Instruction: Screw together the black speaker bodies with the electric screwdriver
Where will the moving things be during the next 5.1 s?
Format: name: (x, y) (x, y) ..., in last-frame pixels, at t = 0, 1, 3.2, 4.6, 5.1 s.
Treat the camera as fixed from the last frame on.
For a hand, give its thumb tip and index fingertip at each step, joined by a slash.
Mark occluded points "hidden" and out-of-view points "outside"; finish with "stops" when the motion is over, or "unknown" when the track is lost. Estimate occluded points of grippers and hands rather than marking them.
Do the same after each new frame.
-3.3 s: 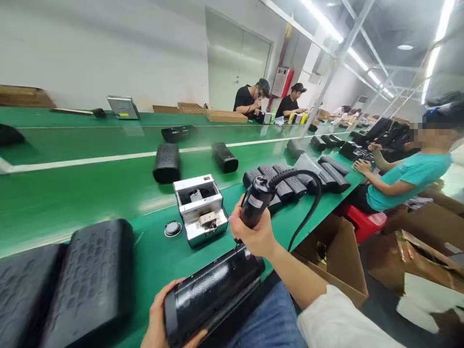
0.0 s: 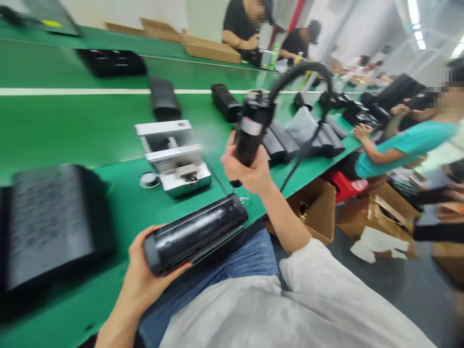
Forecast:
black electric screwdriver: (249, 135) (179, 66) (173, 72) hidden hidden
black speaker body with grille: (196, 235) (207, 229) (209, 228) hidden hidden
left hand: (187, 255)/(154, 226) (198, 261)/(152, 224) (195, 259)/(155, 228) unknown
right hand: (208, 154)/(221, 147) (134, 95)/(169, 82) (95, 84)/(145, 81) unknown

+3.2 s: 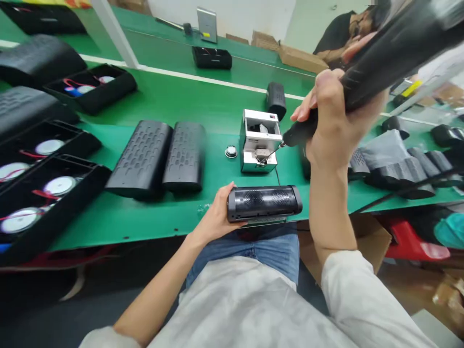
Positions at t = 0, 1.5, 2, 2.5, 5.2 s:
black electric screwdriver: (377, 70) hidden hidden (426, 144) (377, 114)
black speaker body with grille: (264, 203) hidden hidden (252, 204) (264, 203)

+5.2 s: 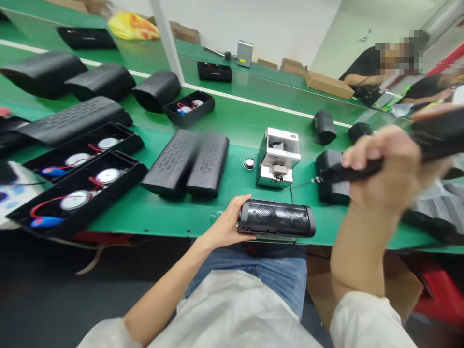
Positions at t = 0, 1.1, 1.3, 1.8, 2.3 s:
black electric screwdriver: (406, 150) outside outside (403, 226) (400, 236)

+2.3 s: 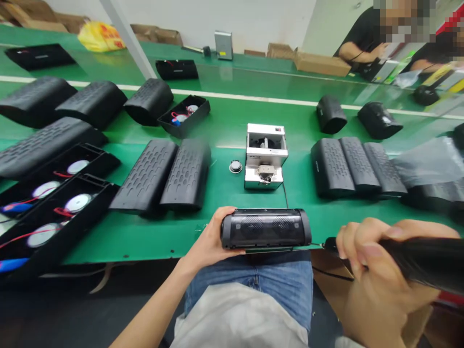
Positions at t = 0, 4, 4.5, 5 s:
black speaker body with grille: (265, 229) (265, 116) stops
black speaker body with grille: (149, 101) (149, 101) (180, 97) (231, 119)
left hand: (244, 250)/(234, 211) (148, 102)/(140, 99) (196, 96)/(189, 91) (193, 182)/(174, 124)

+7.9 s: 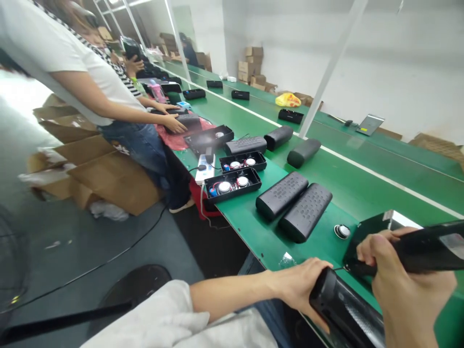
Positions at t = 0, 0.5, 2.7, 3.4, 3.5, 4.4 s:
black electric screwdriver: (420, 251) outside (452, 236) outside outside outside
black speaker body with grille: (352, 314) (366, 323) (347, 304) (360, 316) stops
left hand: (322, 347)/(336, 268) (330, 339)/(336, 267) (322, 300)/(325, 255) (320, 309)/(328, 258) (320, 310)/(328, 258) (324, 315)/(330, 259)
right hand: (371, 227)/(382, 236) (451, 250)/outside (394, 233)/(397, 232) outside outside outside

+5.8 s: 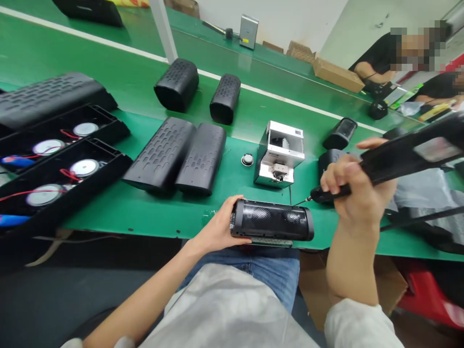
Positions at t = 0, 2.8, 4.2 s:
black electric screwdriver: (395, 162) (419, 150) (397, 137)
right hand: (343, 165)/(363, 151) (410, 125)/(450, 111) (355, 125)/(380, 117)

